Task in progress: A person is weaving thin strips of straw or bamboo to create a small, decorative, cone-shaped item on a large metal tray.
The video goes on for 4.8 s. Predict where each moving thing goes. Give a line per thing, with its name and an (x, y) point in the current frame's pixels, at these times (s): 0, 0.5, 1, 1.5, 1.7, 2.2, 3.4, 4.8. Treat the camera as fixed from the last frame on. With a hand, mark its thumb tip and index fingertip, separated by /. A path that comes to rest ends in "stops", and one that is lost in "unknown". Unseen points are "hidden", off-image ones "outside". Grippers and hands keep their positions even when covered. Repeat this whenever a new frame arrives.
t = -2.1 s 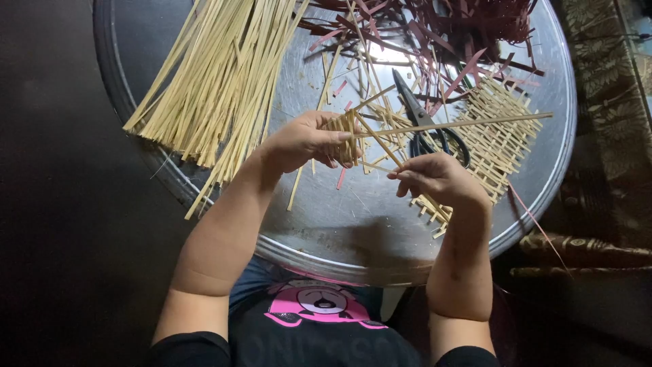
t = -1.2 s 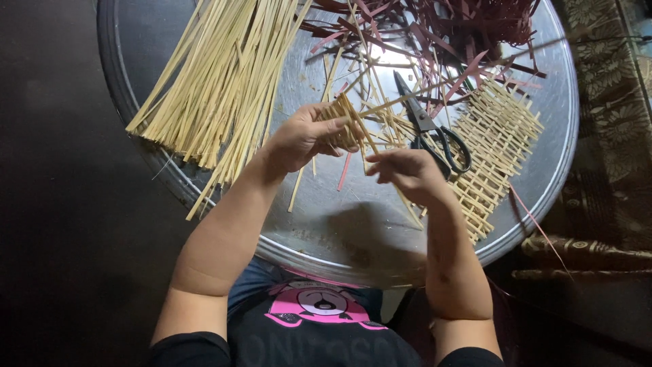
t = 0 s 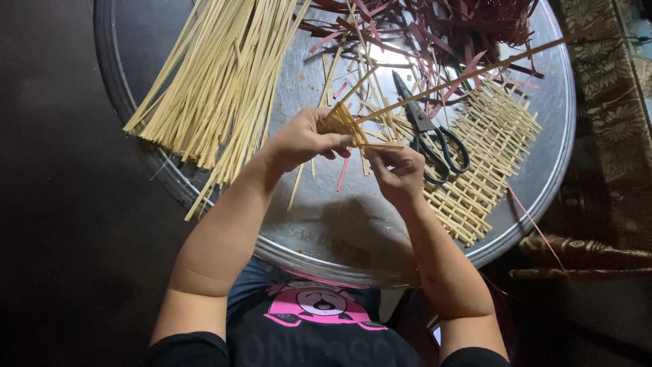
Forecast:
left hand: (354, 138)/(351, 137) (355, 137)/(352, 132) (358, 140)/(354, 135) (360, 139)/(356, 135) (362, 142)/(359, 135) (361, 128)/(355, 132) (354, 121)/(352, 121) (349, 117)/(344, 119)

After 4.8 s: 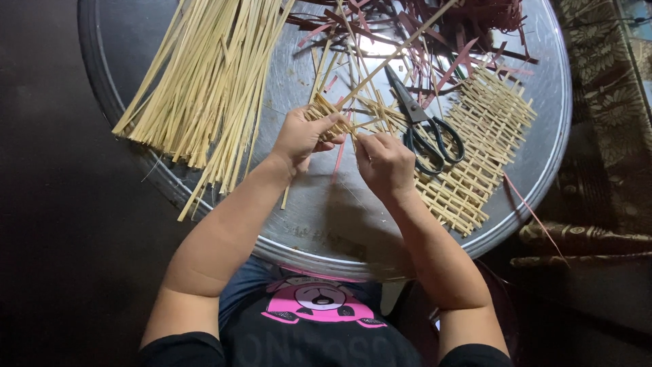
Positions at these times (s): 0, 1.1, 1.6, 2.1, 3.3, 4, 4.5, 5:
small woven bamboo cone with loose strip ends: (325, 118) (334, 123) (341, 127) (347, 131) (344, 129) (335, 118) stops
left hand: (341, 112)/(336, 114) (347, 120)/(348, 120) (357, 126)/(355, 129) (360, 130)/(360, 129) (352, 131)/(357, 136) (357, 121)/(357, 117) (359, 126)/(358, 125) (359, 128)/(358, 126)
right hand: (359, 140)/(358, 140) (365, 140)/(362, 141) (366, 140)/(364, 145) (369, 141)/(367, 147) (365, 157)/(356, 149) (365, 146)/(366, 140) (368, 147)/(380, 141) (364, 151)/(371, 137)

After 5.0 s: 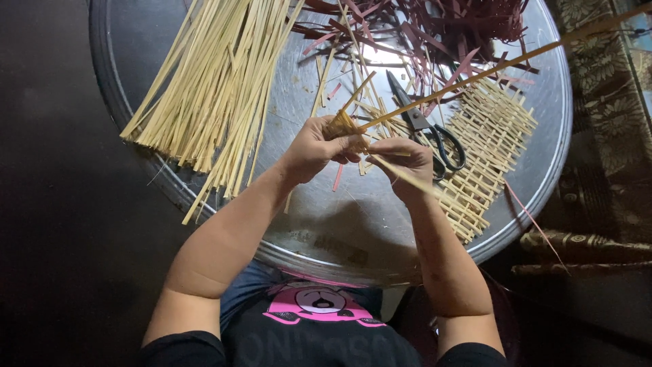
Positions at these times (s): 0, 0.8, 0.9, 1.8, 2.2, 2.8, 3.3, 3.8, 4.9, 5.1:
small woven bamboo cone with loose strip ends: (341, 127) (353, 137) (355, 138) (356, 143) (358, 146) (354, 150) (352, 147) (344, 158) stops
left hand: (362, 135)/(361, 134) (370, 132)/(371, 127) (369, 133)/(371, 129) (368, 137)/(374, 133) (367, 142)/(373, 135) (367, 142)/(370, 131) (364, 134)/(367, 129) (359, 149)/(369, 129) stops
right hand: (367, 157)/(373, 144) (385, 133)/(384, 139) (385, 131)/(384, 138) (392, 136)/(391, 143) (393, 140)/(391, 146) (383, 141)/(385, 144) (381, 139)/(382, 142) (367, 163)/(372, 161) (363, 167)/(366, 156) (363, 171)/(364, 160)

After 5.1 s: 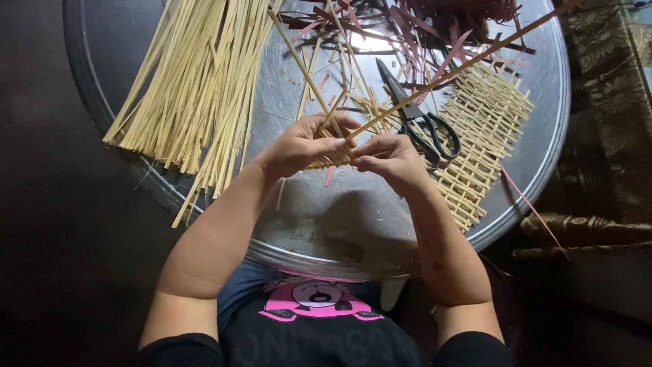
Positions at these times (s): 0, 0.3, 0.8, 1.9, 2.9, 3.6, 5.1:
small woven bamboo cone with loose strip ends: (329, 152) (329, 151) (327, 147) (317, 179) (325, 174) stops
left hand: (343, 141)/(357, 124) (331, 145)/(354, 121) (342, 132)/(349, 127) (328, 175)/(342, 175) (339, 162)/(351, 161) (339, 170)/(350, 166) (331, 171)/(341, 151)
right hand: (352, 163)/(353, 152) (354, 162)/(355, 152) (351, 156)/(351, 146) (365, 141)/(360, 129) (378, 129)/(381, 129) (364, 141)/(368, 144) (332, 171)/(334, 173)

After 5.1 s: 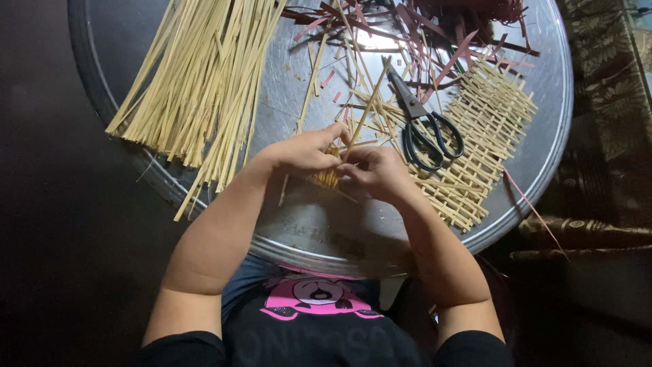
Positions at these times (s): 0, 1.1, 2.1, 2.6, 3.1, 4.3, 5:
small woven bamboo cone with loose strip ends: (326, 171) (279, 53) (332, 119) (336, 124) (338, 128) (341, 127) (341, 124)
left hand: (336, 168)/(346, 148) (285, 65)/(287, 67) (346, 121)/(343, 121) (348, 122)/(345, 125) (348, 126)/(348, 129) (346, 128)/(349, 126) (346, 131)/(348, 123)
right hand: (337, 168)/(339, 170) (350, 175)/(345, 161) (350, 158)/(350, 157) (356, 158)/(356, 161) (360, 156)/(360, 159) (363, 149)/(362, 156) (361, 155)/(357, 151)

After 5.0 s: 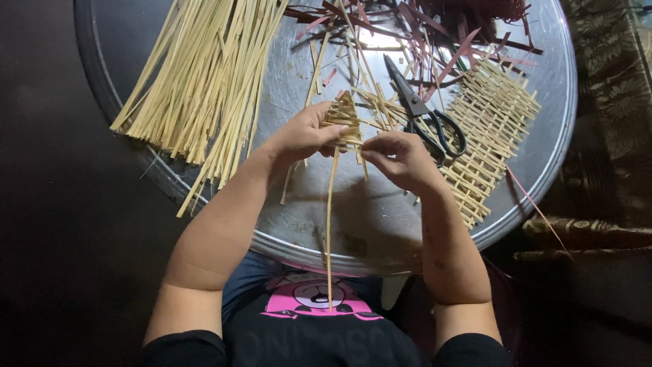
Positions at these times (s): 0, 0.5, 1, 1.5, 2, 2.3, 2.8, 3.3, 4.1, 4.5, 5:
small woven bamboo cone with loose strip ends: (343, 121) (340, 121) (338, 119) (343, 121) (344, 120) (344, 119) (344, 119) (338, 113) stops
left hand: (348, 128)/(350, 121) (348, 126)/(353, 89) (347, 133)/(348, 97) (350, 136)/(352, 98) (350, 138)/(354, 103) (352, 138)/(355, 102) (352, 134)/(353, 103) (351, 133)/(349, 99) stops
right hand: (363, 152)/(359, 148) (361, 149)/(356, 146) (364, 153)/(358, 151) (368, 149)/(364, 150) (371, 146)/(368, 147) (370, 148)/(369, 149) (370, 140)/(368, 144) (371, 132)/(365, 132) (373, 130)/(362, 139) stops

